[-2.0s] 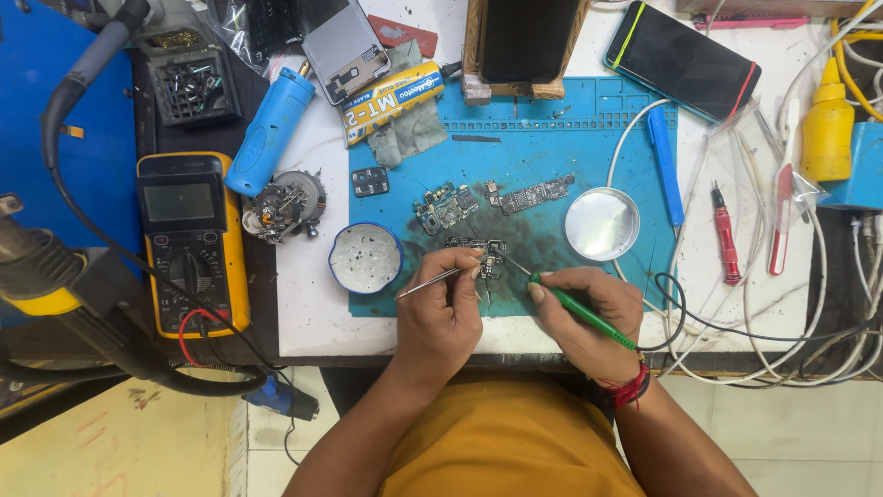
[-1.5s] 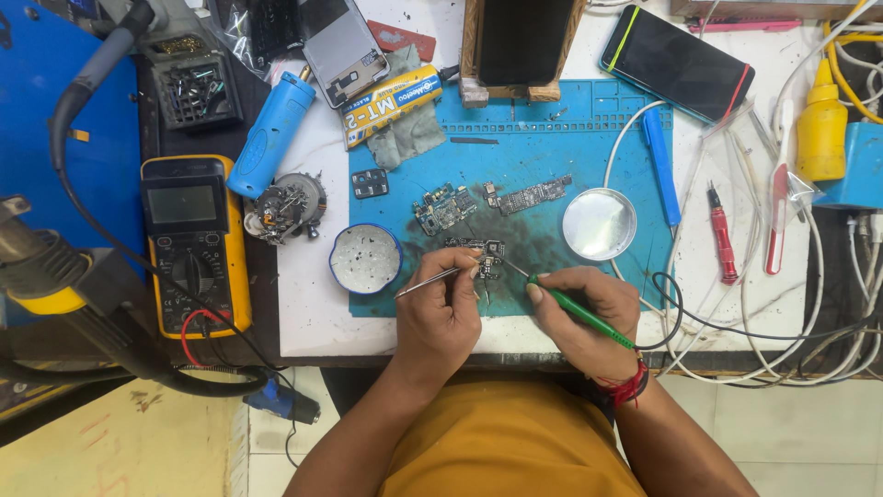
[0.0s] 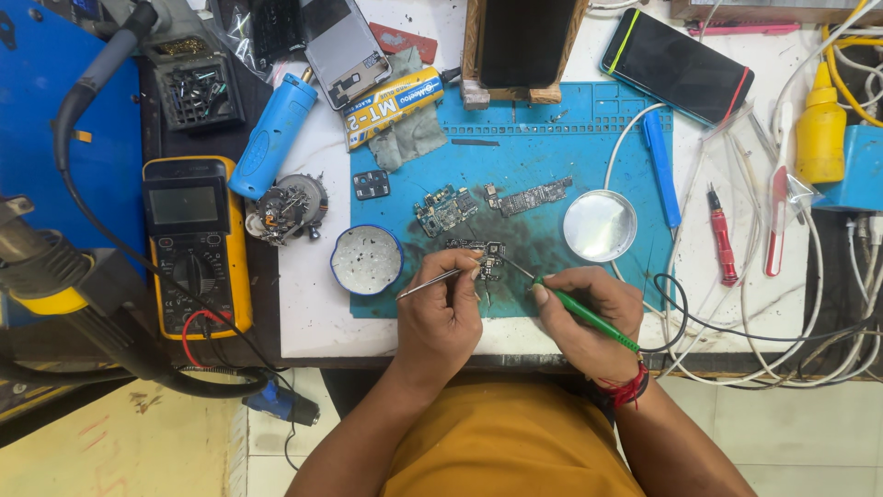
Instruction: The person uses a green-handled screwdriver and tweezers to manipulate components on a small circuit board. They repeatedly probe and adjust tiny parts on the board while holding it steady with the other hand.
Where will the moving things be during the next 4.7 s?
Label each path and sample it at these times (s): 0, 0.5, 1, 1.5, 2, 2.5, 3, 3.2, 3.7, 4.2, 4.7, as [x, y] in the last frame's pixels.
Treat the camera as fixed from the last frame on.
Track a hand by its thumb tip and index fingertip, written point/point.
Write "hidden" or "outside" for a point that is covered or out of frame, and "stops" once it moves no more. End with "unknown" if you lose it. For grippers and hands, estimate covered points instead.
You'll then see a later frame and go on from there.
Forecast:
green-handled screwdriver-like tool: [568, 302] [570, 304] [567, 303] [567, 304] [570, 305] [566, 303] [566, 301] [566, 301] [568, 301] [570, 303] [532, 305]
metal tweezers: [432, 280] [430, 282] [431, 282] [432, 282] [432, 282] [431, 282] [431, 282] [431, 282] [430, 282] [430, 281] [403, 293]
left hand: [470, 269]/[468, 262] [470, 269]/[468, 262] [470, 268]/[467, 262] [470, 269]/[469, 262] [471, 269]/[469, 262] [470, 269]/[468, 261] [469, 269]/[468, 261] [470, 269]/[468, 261] [469, 269]/[468, 261] [469, 270]/[467, 263] [459, 283]/[448, 270]
right hand: [541, 289]/[550, 281] [542, 288]/[550, 281] [540, 291]/[548, 284] [538, 292]/[546, 285] [539, 291]/[547, 284] [536, 292]/[545, 282] [537, 292]/[546, 282] [538, 290]/[547, 281] [540, 289]/[548, 280] [542, 292]/[549, 285] [517, 304]/[512, 269]

